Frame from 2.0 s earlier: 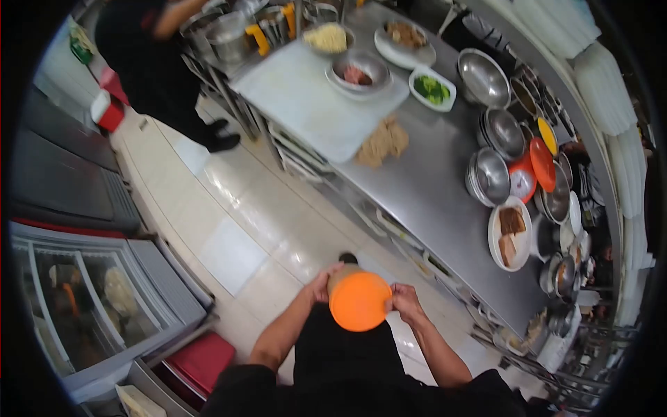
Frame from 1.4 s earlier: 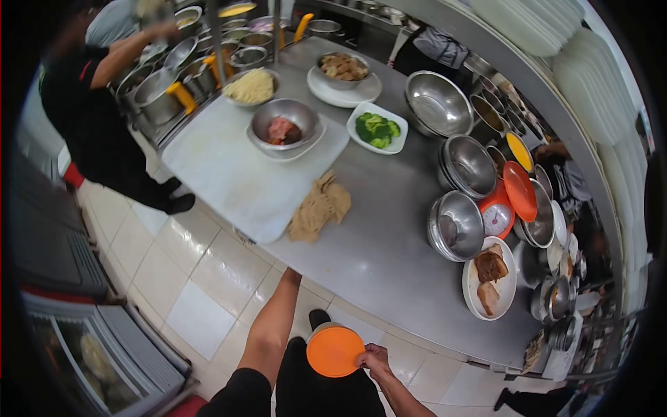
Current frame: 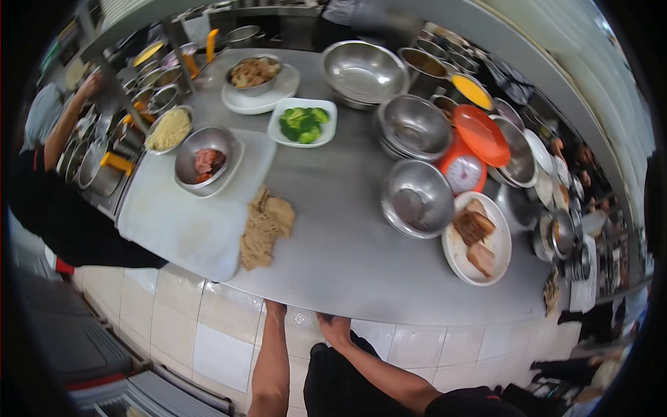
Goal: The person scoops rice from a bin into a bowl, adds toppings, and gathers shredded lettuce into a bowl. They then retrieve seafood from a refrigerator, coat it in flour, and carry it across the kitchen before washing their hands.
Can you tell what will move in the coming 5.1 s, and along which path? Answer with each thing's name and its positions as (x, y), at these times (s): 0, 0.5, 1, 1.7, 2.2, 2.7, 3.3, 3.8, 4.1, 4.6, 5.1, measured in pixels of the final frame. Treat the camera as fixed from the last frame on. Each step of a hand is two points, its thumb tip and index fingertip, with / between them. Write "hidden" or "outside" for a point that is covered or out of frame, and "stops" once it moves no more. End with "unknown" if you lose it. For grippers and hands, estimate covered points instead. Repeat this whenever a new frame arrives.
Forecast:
steel bowl of raw meat with white dish: (206, 160) (206, 160) (206, 160) (206, 160) (206, 160) (208, 161) (205, 160) (202, 163) (146, 152) (165, 77) hidden
steel bowl of fried food with white plate: (256, 78) (256, 78) (256, 78) (256, 78) (256, 78) (256, 78) (253, 87) (248, 83) (238, 87) (217, 110) (203, 165)
left hand: (270, 278)/(273, 273) (283, 364)/(286, 366) (322, 410)/(322, 407) (221, 319)/(223, 313) (190, 197)/(192, 196) (191, 191)/(197, 191) (189, 189)/(194, 194) (188, 191)/(194, 189) (136, 182)/(144, 179) (159, 87)/(167, 90) (248, 81)/(253, 79)
right hand: (319, 312)/(324, 307) (414, 374)/(411, 374) (554, 277)/(564, 274) (532, 276)/(533, 273) (257, 163)/(265, 159) (257, 110)/(259, 115) (269, 113)/(264, 116) (253, 120)/(264, 120) (260, 113)/(259, 113) (250, 164)/(251, 163) (240, 211)/(245, 209)

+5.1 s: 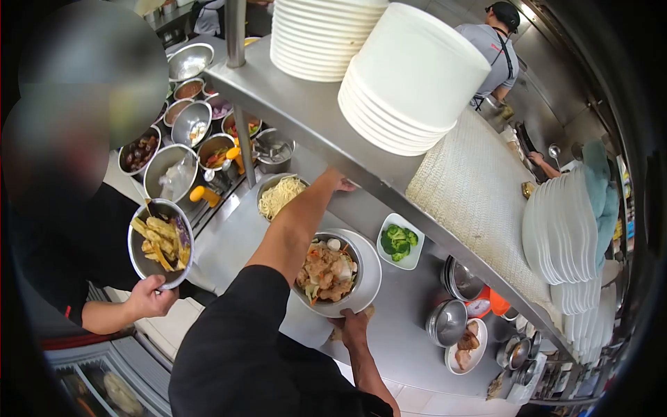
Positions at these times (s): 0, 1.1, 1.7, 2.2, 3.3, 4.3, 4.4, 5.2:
beige wiping cloth: (496, 386) (496, 386) (496, 386) (496, 386) (459, 390) (499, 390) stops
small steel bowl: hidden hidden (526, 373) (526, 373) (526, 373) (528, 372) (534, 381) (370, 415)
left hand: (361, 164)/(363, 158) (381, 381)/(382, 376) (387, 400)/(395, 392) (403, 415)/(398, 414) (475, 413)/(471, 408) outside outside outside
right hand: (344, 306)/(343, 299) (373, 387)/(369, 383) (382, 401)/(372, 405) (420, 409)/(425, 406) (464, 387)/(469, 381) (533, 379)/(531, 379) (534, 387)/(532, 388) (399, 391)/(401, 381)

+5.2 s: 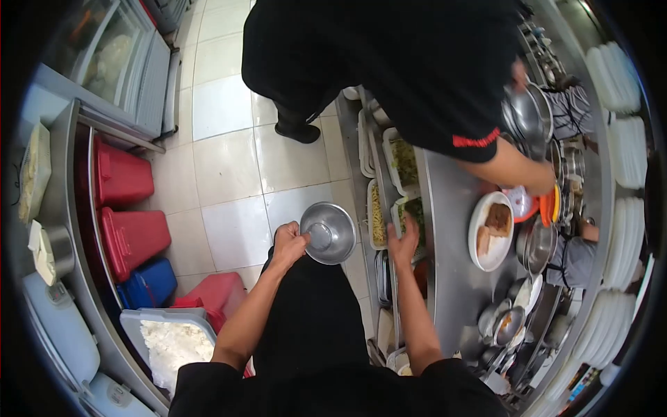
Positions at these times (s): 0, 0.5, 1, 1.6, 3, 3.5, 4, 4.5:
small steel bowl: (327, 232) (319, 211) (330, 208) (358, 193) (365, 209) (369, 226) (419, 287) (456, 299)
handful of shredded lettuce: hidden hidden (410, 155) hidden (365, 205) (376, 220) (437, 293) (461, 305)
steel bowl of orange topping: (508, 325) (508, 325) (508, 325) (508, 325) (508, 325) (508, 325) (508, 325) (496, 311)
left hand: (306, 234)/(298, 237) (300, 214)/(294, 219) (314, 211)/(307, 215) (344, 192)/(336, 194) (351, 206)/(357, 201) (355, 221)/(363, 215) (412, 285)/(424, 279) (455, 302)/(456, 300)
right hand: (392, 221)/(405, 210) (401, 149)/(415, 139) (406, 164)/(416, 152) (418, 173)/(423, 170) (416, 209)/(424, 211) (390, 232)/(395, 217) (438, 311)/(447, 305) (478, 325)/(473, 323)

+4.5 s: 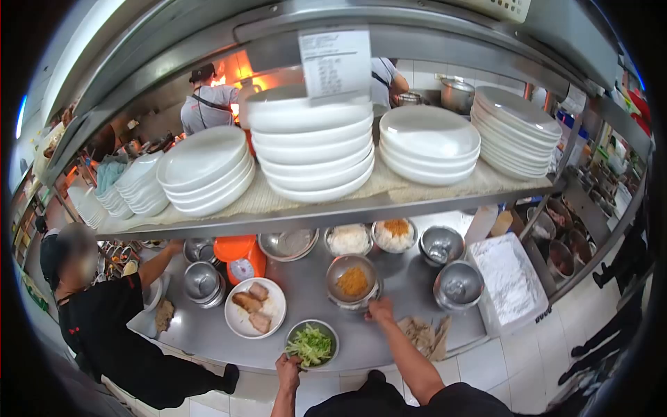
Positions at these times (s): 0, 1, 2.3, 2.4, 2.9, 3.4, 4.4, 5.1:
small steel bowl: (312, 344) (362, 298) hidden hidden hidden hidden hidden hidden
steel bowl of orange topping: (352, 279) (355, 272) (334, 291) (334, 291) hidden hidden hidden hidden
small steel bowl: (459, 285) (459, 285) (334, 315) (257, 385) outside outside hidden hidden
left hand: (299, 356)/(299, 353) (342, 298)/(347, 295) outside outside outside outside unknown
right hand: (370, 298)/(372, 299) (380, 286)/(385, 285) (347, 330)/(350, 323) (272, 393)/(271, 386) outside unknown

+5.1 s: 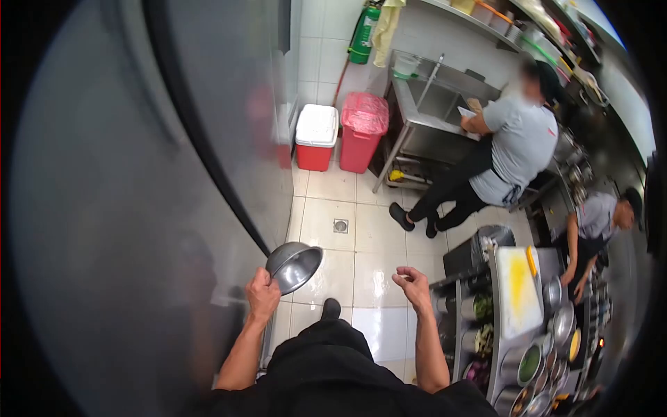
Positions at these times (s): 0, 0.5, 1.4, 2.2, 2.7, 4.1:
small steel bowl: (293, 267) (275, 243) (340, 215) hidden hidden (249, 93)
steel refrigerator door: (235, 115) (235, 115) (247, 69) (233, 402) stops
left hand: (269, 278)/(266, 281) (258, 254)/(254, 258) (354, 216)/(353, 218) (393, 312)/(379, 309) (393, 336)/(374, 337) (249, 105)/(251, 111)
right hand: (394, 276)/(398, 269) (280, 106)/(289, 83) (324, 65)/(317, 67) (340, 176)/(338, 175) (319, 178)/(312, 175) (190, 60)/(186, 61)

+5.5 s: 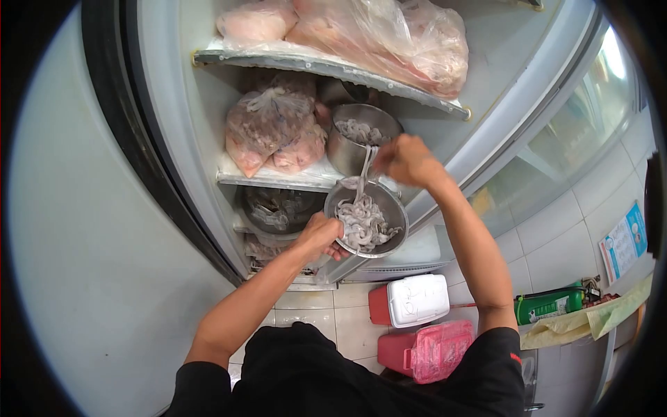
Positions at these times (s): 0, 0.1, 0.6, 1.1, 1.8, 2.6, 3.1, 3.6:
bunch of raw squid strips: (364, 222) (366, 221) (365, 212) (371, 215) (371, 218) (373, 218) (378, 222) (372, 228)
left hand: (343, 230)/(348, 229) (343, 230)/(348, 228) (340, 218)/(346, 215) (346, 219)/(352, 221) (345, 225)/(350, 224) (344, 224)/(349, 227) stops
right hand: (381, 179)/(373, 164) (374, 144)/(375, 134) (373, 143)/(377, 139) (407, 116)/(399, 129) (385, 182)/(402, 181) (426, 108)/(416, 126) (410, 151)/(416, 164) (346, 130)/(355, 133)

